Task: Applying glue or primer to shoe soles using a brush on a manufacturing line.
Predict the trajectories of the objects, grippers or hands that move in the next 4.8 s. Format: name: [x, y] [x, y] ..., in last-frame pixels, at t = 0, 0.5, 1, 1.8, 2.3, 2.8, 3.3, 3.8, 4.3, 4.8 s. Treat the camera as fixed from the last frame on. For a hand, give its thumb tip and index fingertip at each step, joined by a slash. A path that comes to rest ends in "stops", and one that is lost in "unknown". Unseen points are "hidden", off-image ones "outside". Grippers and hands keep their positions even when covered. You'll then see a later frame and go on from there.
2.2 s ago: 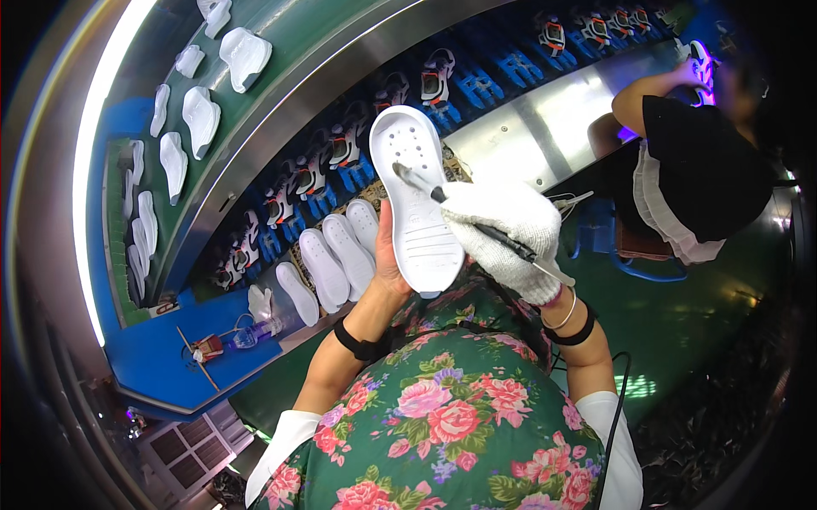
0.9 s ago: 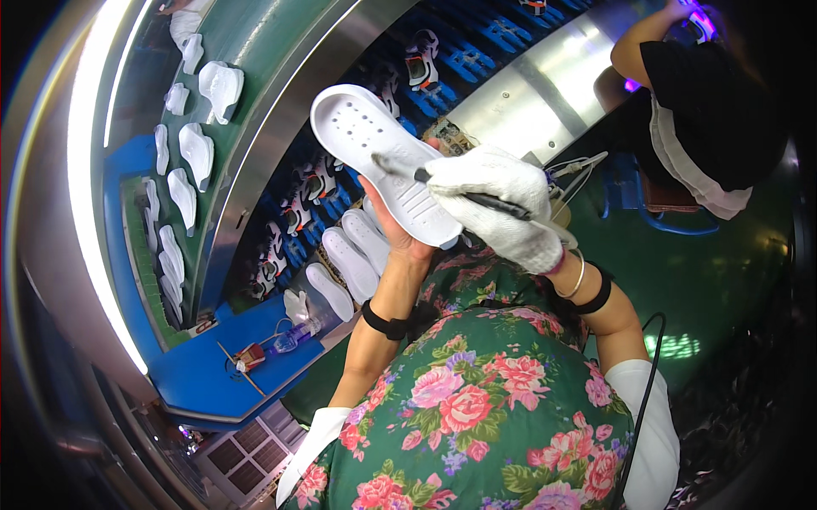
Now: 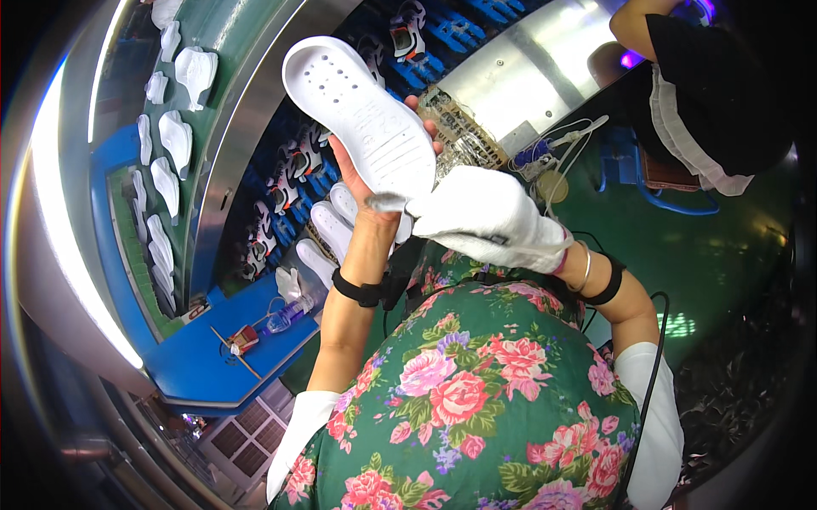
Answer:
glue brush with feed tube: [440, 217] [464, 201] [469, 201] [474, 198] [477, 157] [509, 131] [531, 135] [555, 141] [533, 101] [477, 90]
white shoe sole: [363, 124] [383, 119] [415, 119] [411, 106] [390, 115] outside stops
white shoe sole: hidden hidden hidden hidden hidden hidden hidden hidden [394, 130] [436, 132]
left hand: [319, 139]/[396, 94] [333, 136]/[413, 100] [354, 132]/[434, 104] [370, 113]/[432, 96] [343, 133]/[407, 104] [231, 34]/outside outside unknown
right hand: [441, 229]/[429, 219] [461, 219]/[456, 211] [473, 221]/[461, 212] [469, 205]/[461, 190] [482, 164]/[473, 145] [499, 139]/[493, 127] [516, 141]/[514, 129] [543, 143]/[539, 133] [526, 112]/[518, 94] [472, 108]/[461, 76]

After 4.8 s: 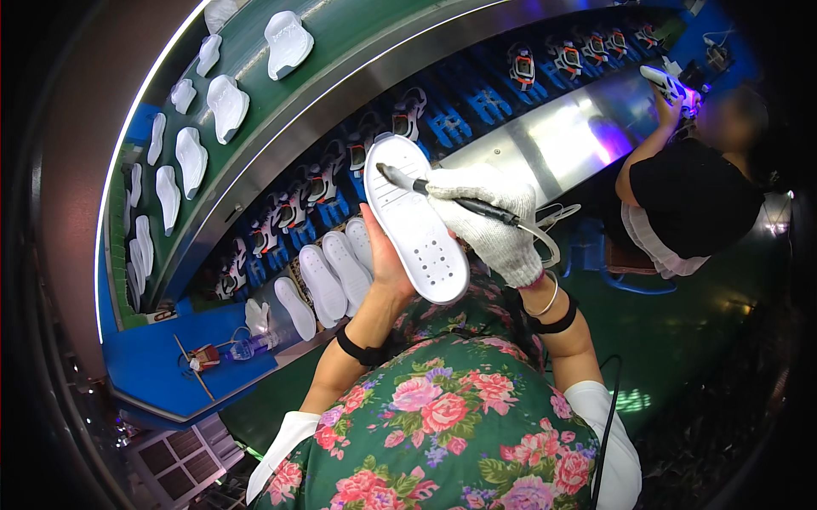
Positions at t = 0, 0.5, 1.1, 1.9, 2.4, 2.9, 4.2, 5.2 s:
glue brush with feed tube: [449, 195] [464, 223] [429, 249] [453, 246] [446, 270] [438, 287] [508, 186] [486, 216]
white shoe sole: [415, 219] [421, 221] [406, 212] [392, 195] [400, 187] [429, 203] [462, 190] [453, 171]
left hand: [352, 208]/[421, 191] [369, 211]/[426, 186] [359, 208]/[405, 185] [339, 193]/[420, 198] [343, 173]/[416, 167] [377, 166]/[453, 188] [423, 196]/[477, 186] [416, 174]/[474, 163]
right hand: [443, 208]/[441, 183] [438, 230]/[431, 211] [432, 246]/[426, 233] [445, 265]/[440, 251] [442, 280]/[431, 269] [445, 302]/[437, 292] [507, 204]/[505, 185] [487, 228]/[484, 208]

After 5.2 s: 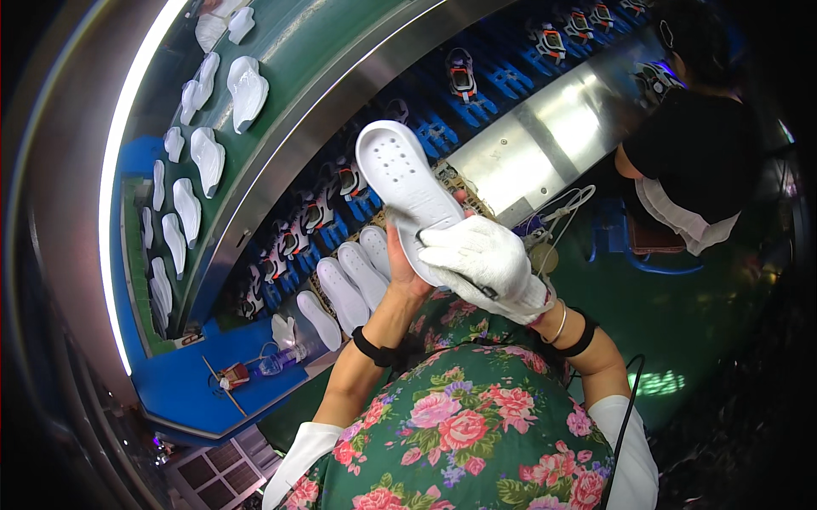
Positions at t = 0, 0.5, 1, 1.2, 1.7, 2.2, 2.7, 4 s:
glue brush with feed tube: [440, 252] [461, 241] [445, 280] [463, 241] [459, 267] [454, 282] [492, 195] [528, 193]
white shoe sole: [412, 201] [398, 193] [400, 178] [410, 174] [422, 178] [428, 173] [445, 190] [323, 87]
left hand: [381, 206]/[442, 184] [363, 201]/[426, 172] [364, 187]/[429, 164] [366, 180]/[430, 159] [365, 179]/[442, 162] [374, 172]/[450, 155] [405, 187]/[454, 180] [264, 112]/[338, 68]
right hand: [444, 263]/[435, 246] [454, 264]/[448, 247] [447, 292]/[439, 282] [459, 264]/[455, 250] [469, 288]/[454, 281] [467, 292]/[458, 283] [489, 207]/[481, 192] [520, 198]/[513, 186]

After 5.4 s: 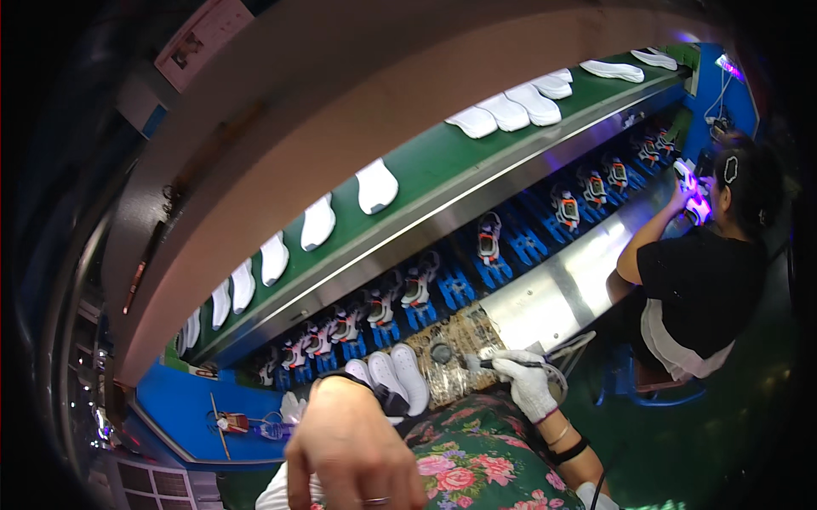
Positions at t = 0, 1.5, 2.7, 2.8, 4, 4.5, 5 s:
glue brush with feed tube: [503, 363] [493, 365] [492, 347] [496, 345] [513, 328] [505, 331] [488, 335]
left hand: outside [349, 493]/outside [560, 165]/[579, 145] [554, 148]/[567, 133] [581, 103]/[570, 69] [565, 111]/[549, 80] [499, 142]/[477, 119]
right hand: [496, 364]/[495, 357] [485, 366]/[481, 358] [488, 347]/[485, 341] [491, 345]/[488, 339] [503, 326]/[500, 323] [498, 331]/[496, 325] [478, 336]/[474, 331]

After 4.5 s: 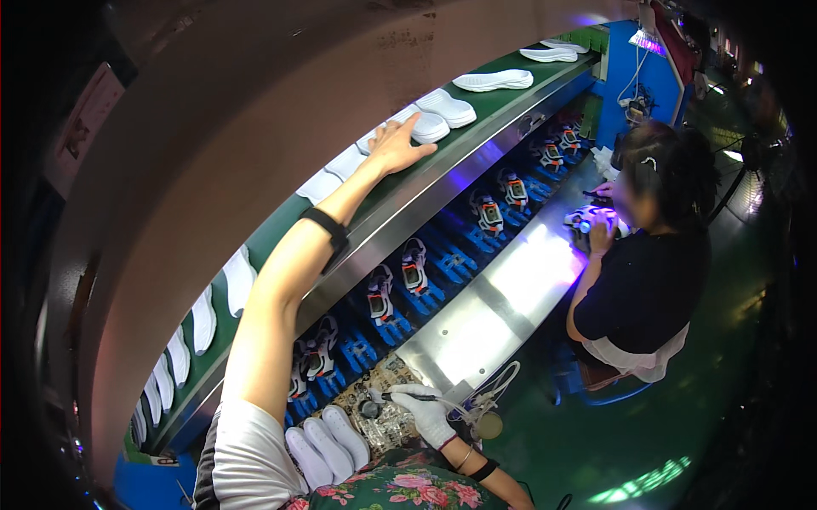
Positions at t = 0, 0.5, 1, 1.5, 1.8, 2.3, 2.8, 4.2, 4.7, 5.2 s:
glue brush with feed tube: [405, 397] [390, 401] [406, 393] [409, 392] [397, 397] [383, 395] [386, 397] [384, 415] [389, 413] [394, 409]
stack of white shoe soles: [319, 187] [334, 179] [429, 123] [429, 118] [398, 146] [400, 155] stops
left hand: [434, 150]/[417, 115] [362, 204]/[340, 177] [468, 140]/[441, 118] [444, 135]/[428, 119] [400, 171]/[386, 148] [378, 250]/[363, 204] [354, 207]/[326, 179] [304, 228]/[258, 212] [306, 228]/[265, 204] [312, 226]/[272, 205]
right hand: [397, 398]/[394, 392] [379, 405]/[376, 399] [397, 396]/[395, 392] [398, 393]/[396, 388] [387, 401]/[383, 394] [368, 402]/[366, 397] [372, 405]/[368, 400] [376, 420]/[372, 416] [378, 418]/[375, 415] [380, 414]/[376, 410]

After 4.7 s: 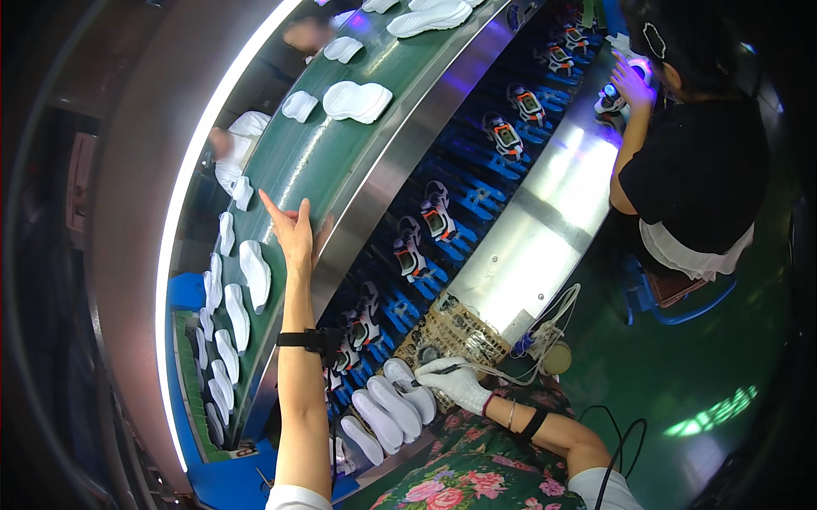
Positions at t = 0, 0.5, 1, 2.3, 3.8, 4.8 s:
glue brush with feed tube: [434, 372] [439, 367] [444, 368] [463, 360] [453, 365] [446, 358]
left hand: [305, 203]/[259, 194] [312, 199]/[269, 192] [317, 195]/[273, 187] [330, 189]/[311, 173] [320, 189]/[305, 175] [332, 273]/[345, 278]
right hand: [422, 380]/[420, 376] [425, 375]/[421, 371] [427, 376]/[424, 371] [448, 368]/[445, 362] [436, 372]/[433, 367] [430, 368]/[428, 362]

